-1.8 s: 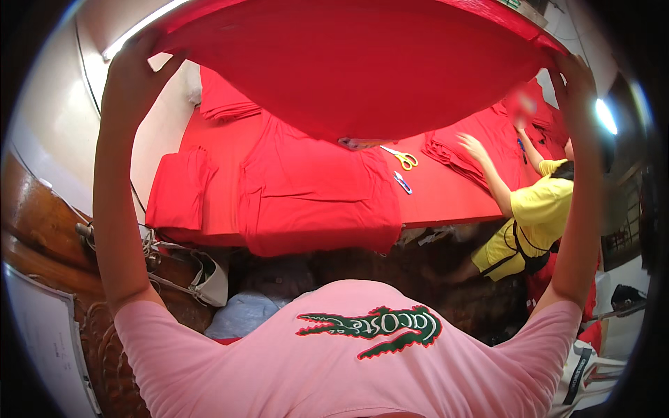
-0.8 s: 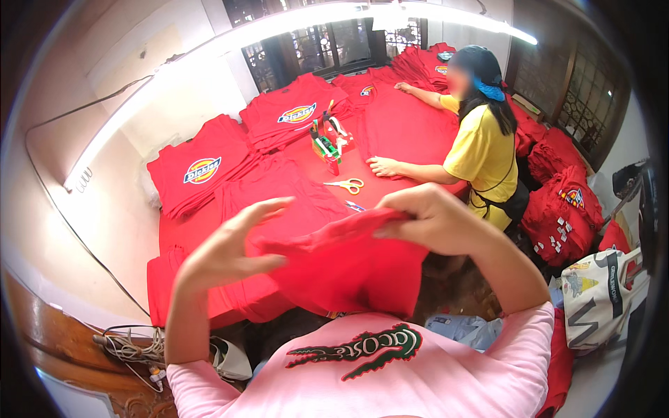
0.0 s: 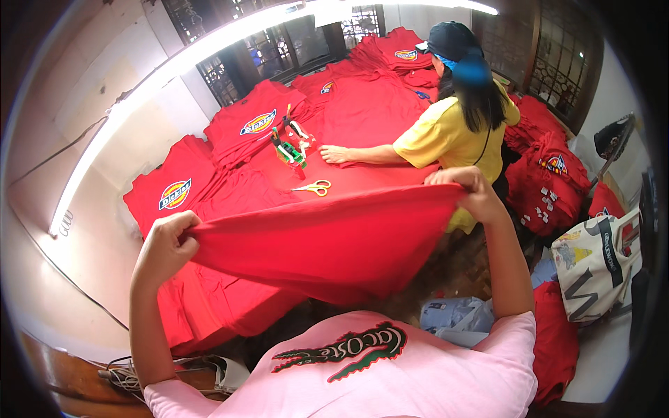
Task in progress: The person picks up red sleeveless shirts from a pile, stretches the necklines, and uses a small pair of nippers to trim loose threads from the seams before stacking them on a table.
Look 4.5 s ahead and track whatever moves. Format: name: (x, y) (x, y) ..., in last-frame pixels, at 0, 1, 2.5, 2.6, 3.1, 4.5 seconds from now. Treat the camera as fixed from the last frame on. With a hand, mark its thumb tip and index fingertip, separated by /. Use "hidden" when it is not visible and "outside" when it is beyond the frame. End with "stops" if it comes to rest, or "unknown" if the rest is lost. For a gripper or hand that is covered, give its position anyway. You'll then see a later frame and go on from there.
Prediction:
red sleeveless Dickies shirt: (329, 242) (236, 224) (264, 256) (265, 256) (252, 258) (264, 237)
left hand: (185, 240)/(193, 231) (110, 268)/(110, 261) (248, 345)/(231, 334) (248, 345)/(232, 334) (250, 342)/(234, 333) (263, 320)/(257, 313)
right hand: (451, 200)/(442, 189) (488, 108)/(482, 95) (359, 250)/(349, 239) (359, 250)/(349, 239) (311, 262)/(306, 254) (364, 205)/(366, 203)

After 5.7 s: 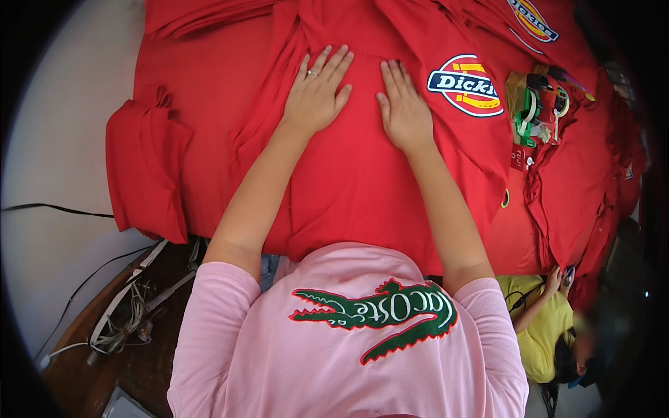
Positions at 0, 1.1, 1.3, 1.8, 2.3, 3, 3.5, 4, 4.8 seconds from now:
red sleeveless Dickies shirt: (382, 131) (406, 186) (403, 188) (412, 207) (334, 181) (349, 153) (349, 142) (349, 155) (319, 172)
left hand: (351, 87)/(352, 54) (339, 239)/(344, 223) (402, 264)/(406, 257) (261, 231)/(256, 216) (245, 237)/(242, 232) (308, 61)/(288, 32) (361, 78)/(363, 50) (339, 144)/(334, 110) (347, 254)/(333, 220)
right hand: (382, 94)/(387, 65) (455, 267)/(468, 258) (456, 261)/(462, 259) (445, 240)/(478, 229) (406, 256)/(405, 250) (389, 243)/(391, 227) (383, 101)/(396, 72) (372, 172)/(386, 139) (359, 253)/(360, 248)

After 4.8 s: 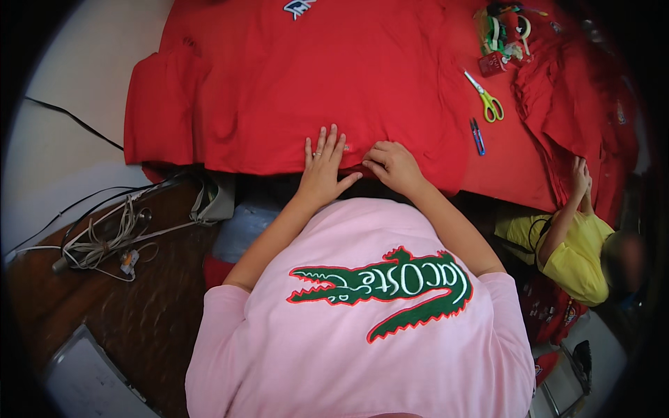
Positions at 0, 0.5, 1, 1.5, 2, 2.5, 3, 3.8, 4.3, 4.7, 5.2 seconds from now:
red sleeveless Dickies shirt: (324, 84) (368, 68) (459, 237) (415, 15) (374, 86) (350, 149) (366, 129) (373, 100) (370, 86) (365, 74) (368, 87)
left hand: (356, 169)/(340, 133) (227, 123)/(227, 108) (47, 199)/(42, 131) unknown
right hand: (369, 164)/(369, 159) (548, 140)/(541, 126) unknown

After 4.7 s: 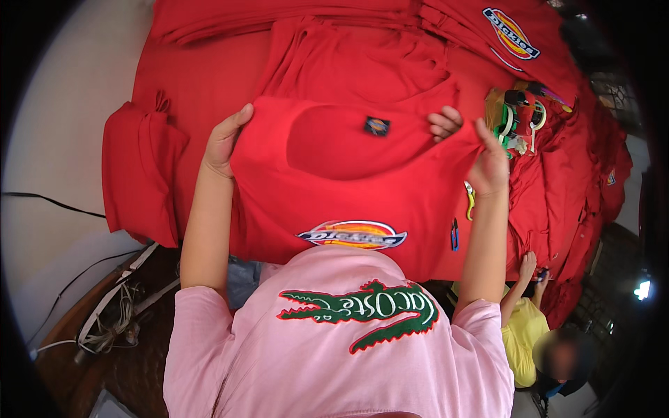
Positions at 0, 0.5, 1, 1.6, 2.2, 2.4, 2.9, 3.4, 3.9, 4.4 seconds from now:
red sleeveless Dickies shirt: (350, 214) (352, 204) (354, 202) (365, 203) (367, 204) (370, 201) (365, 202) (359, 202) (345, 203) (345, 215)
left hand: (238, 106)/(269, 105) (246, 88)/(264, 87) (259, 76)/(282, 80) (417, 120)/(416, 135) (413, 120)/(416, 125) (416, 119)/(419, 124) (399, 104)/(403, 110) (400, 90)/(405, 98) (268, 111)/(274, 117) (181, 71)/(271, 72)
right hand: (470, 122)/(432, 117) (465, 115)/(442, 113) (442, 126)/(444, 125) (453, 123)/(445, 125) (440, 135)/(428, 145) (461, 125)/(450, 130) (492, 130)/(483, 135) (455, 117)/(438, 115) (447, 124)/(418, 121) (502, 124)/(460, 112)

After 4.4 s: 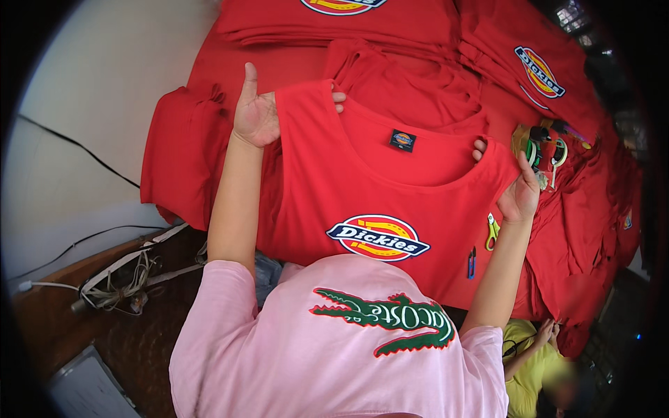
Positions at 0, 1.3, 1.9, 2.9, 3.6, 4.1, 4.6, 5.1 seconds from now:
red sleeveless Dickies shirt: (378, 219) (364, 277) (363, 281) (366, 260) (372, 262) (383, 227) (378, 214) (378, 217)
left hand: (253, 64)/(331, 82) (409, 340)/(408, 282) (406, 332)/(407, 304) (421, 301)/(421, 272) (196, 97)/(297, 91) (239, 70)/(318, 83) (296, 80)/(332, 103) (294, 216)/(294, 208)
right hand: (525, 153)/(489, 141) (384, 348)/(364, 296) (397, 331)/(376, 288) (402, 280)/(395, 247) (533, 194)/(511, 180) (541, 143)/(495, 139) (486, 132)/(461, 131) (456, 252)/(463, 246)

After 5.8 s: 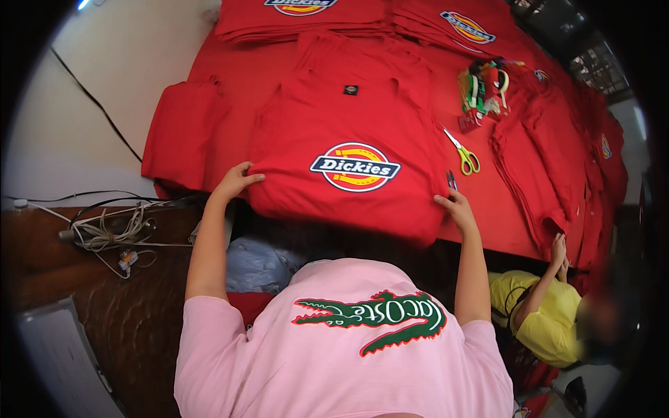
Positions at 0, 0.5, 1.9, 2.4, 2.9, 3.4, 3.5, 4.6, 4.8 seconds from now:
red sleeveless Dickies shirt: (350, 167) (349, 168) (376, 142) (349, 156) (342, 171) (347, 170) stops
left hand: (263, 175)/(261, 170) (253, 176)/(245, 176) (156, 82)/(168, 74) (224, 186)/(227, 182) (253, 200)/(251, 195) (257, 159)/(254, 153) (272, 127)/(269, 121) (293, 78)/(304, 86) (287, 81)/(294, 92)
right hand: (438, 195)/(441, 196) (439, 198)/(444, 196) (573, 125)/(564, 100) (457, 203)/(456, 195) (447, 203)/(448, 197) (430, 161)/(428, 160) (441, 122)/(438, 122) (426, 100)/(422, 101) (428, 105)/(423, 106)

